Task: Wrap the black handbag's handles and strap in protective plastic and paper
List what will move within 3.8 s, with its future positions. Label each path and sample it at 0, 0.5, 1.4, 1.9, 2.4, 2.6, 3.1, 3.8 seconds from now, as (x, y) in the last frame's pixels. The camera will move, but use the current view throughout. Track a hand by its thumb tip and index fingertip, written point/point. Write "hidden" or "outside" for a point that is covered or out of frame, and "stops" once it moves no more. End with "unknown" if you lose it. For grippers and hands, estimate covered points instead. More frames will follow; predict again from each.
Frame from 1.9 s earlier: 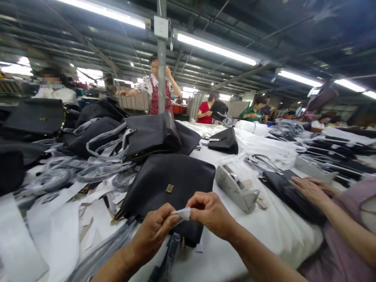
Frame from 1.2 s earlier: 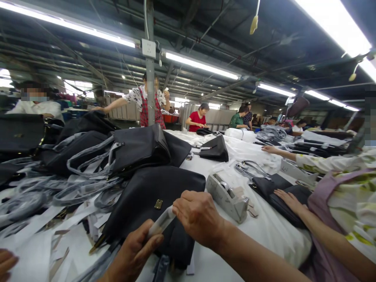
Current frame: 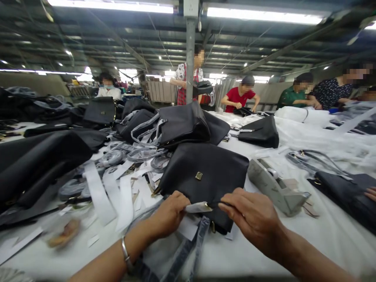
white paper strap sleeve: (196, 208) (196, 179) (197, 182) (197, 182) (196, 188) (200, 193) (198, 189) (199, 185)
left hand: (183, 211)/(189, 215) (207, 160)/(203, 169) (197, 183)/(196, 188) (201, 183)/(200, 176) (201, 190)/(196, 194) (198, 197)/(197, 198) (195, 195)/(194, 194) (197, 192)/(200, 180)
right hand: (226, 207)/(223, 208) (203, 152)/(206, 154) (203, 168)/(205, 169) (205, 165)/(208, 168) (207, 165)/(210, 167) (204, 179)/(204, 176) (202, 174)/(200, 172) (201, 173)/(198, 171)

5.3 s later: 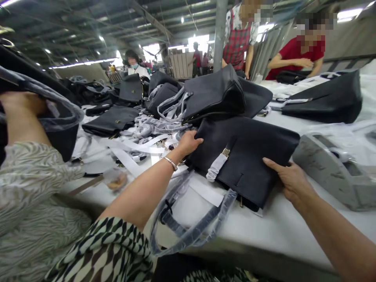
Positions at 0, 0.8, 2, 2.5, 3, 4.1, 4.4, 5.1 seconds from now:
black handbag with gold clasp and plastic-wrapped handles: (241, 157) (245, 140) (245, 144) (244, 144) (242, 141) (235, 141) (236, 142) (242, 141)
left hand: (203, 140)/(200, 140) (198, 144)/(200, 142) (200, 200)/(207, 179) (216, 231)/(220, 232) (209, 213)/(207, 214) (225, 197)/(235, 199) (225, 214)/(232, 211) (222, 207)/(222, 203)
right hand: (264, 156)/(270, 156) (268, 140)/(280, 134) (252, 257)/(235, 234) (233, 231)/(230, 223) (226, 219)/(216, 204) (226, 201)/(223, 201) (232, 217)/(228, 202) (236, 214)/(244, 221)

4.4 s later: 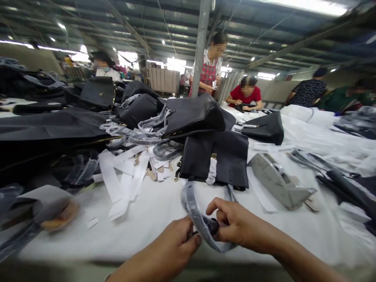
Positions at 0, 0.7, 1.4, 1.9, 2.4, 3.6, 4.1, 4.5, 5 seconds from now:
black handbag with gold clasp and plastic-wrapped handles: (215, 159) (220, 158) (214, 161) (208, 163) (210, 164) (217, 162) (219, 159) stops
left hand: (208, 234)/(213, 230) (204, 227)/(203, 222) (221, 225)/(217, 215) (199, 242)/(199, 242) (190, 229)/(189, 240) (185, 178)/(185, 178) (180, 166)/(187, 163) (172, 163)/(174, 162) (204, 178)/(207, 179)
right hand: (214, 236)/(209, 220) (218, 233)/(225, 238) unknown

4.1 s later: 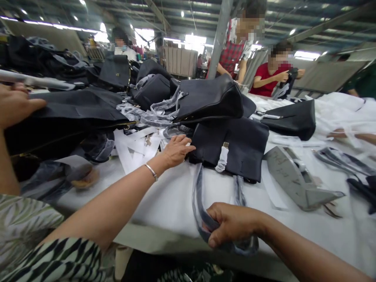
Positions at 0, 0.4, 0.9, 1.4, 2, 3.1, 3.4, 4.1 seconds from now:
black handbag with gold clasp and plastic-wrapped handles: (229, 149) (232, 147) (232, 146) (231, 144) (232, 145) (231, 148) (230, 147) (225, 136)
left hand: (188, 151)/(195, 149) (180, 147)/(182, 147) (211, 166)/(214, 168) (213, 168)/(212, 170) (208, 162)/(208, 165) (208, 157)/(211, 152) (206, 138)/(201, 138) (200, 135)/(194, 131)
right hand: (213, 251)/(217, 238) (209, 229)/(209, 229) (224, 171)/(221, 170) (215, 159)/(213, 160) (222, 160)/(215, 160) (250, 163)/(254, 155) (254, 155)/(257, 155) (243, 145)/(251, 141)

